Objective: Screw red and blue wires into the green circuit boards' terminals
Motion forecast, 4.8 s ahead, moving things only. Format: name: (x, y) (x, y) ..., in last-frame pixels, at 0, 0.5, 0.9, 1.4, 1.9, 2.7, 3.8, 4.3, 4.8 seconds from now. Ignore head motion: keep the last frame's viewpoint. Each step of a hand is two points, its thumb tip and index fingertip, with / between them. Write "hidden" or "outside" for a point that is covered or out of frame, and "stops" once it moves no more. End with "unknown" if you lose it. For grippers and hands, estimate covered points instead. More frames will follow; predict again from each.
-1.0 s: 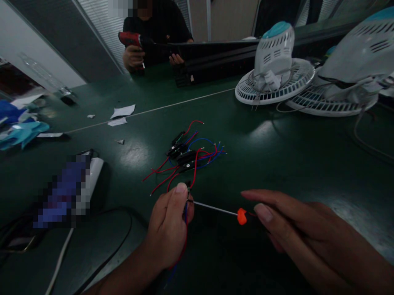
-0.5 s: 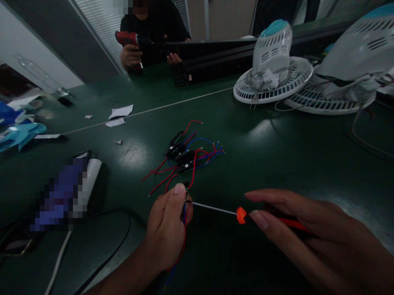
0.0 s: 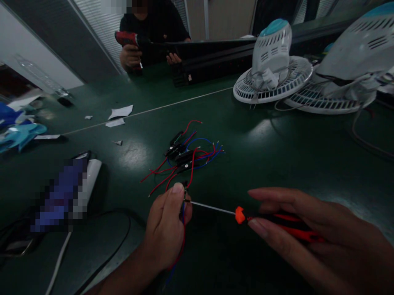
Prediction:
right hand: (255, 218)/(248, 198) (259, 210)/(240, 194) (257, 216)/(247, 193) (256, 212)/(248, 186) (253, 205)/(245, 180) (256, 207)/(239, 193) unknown

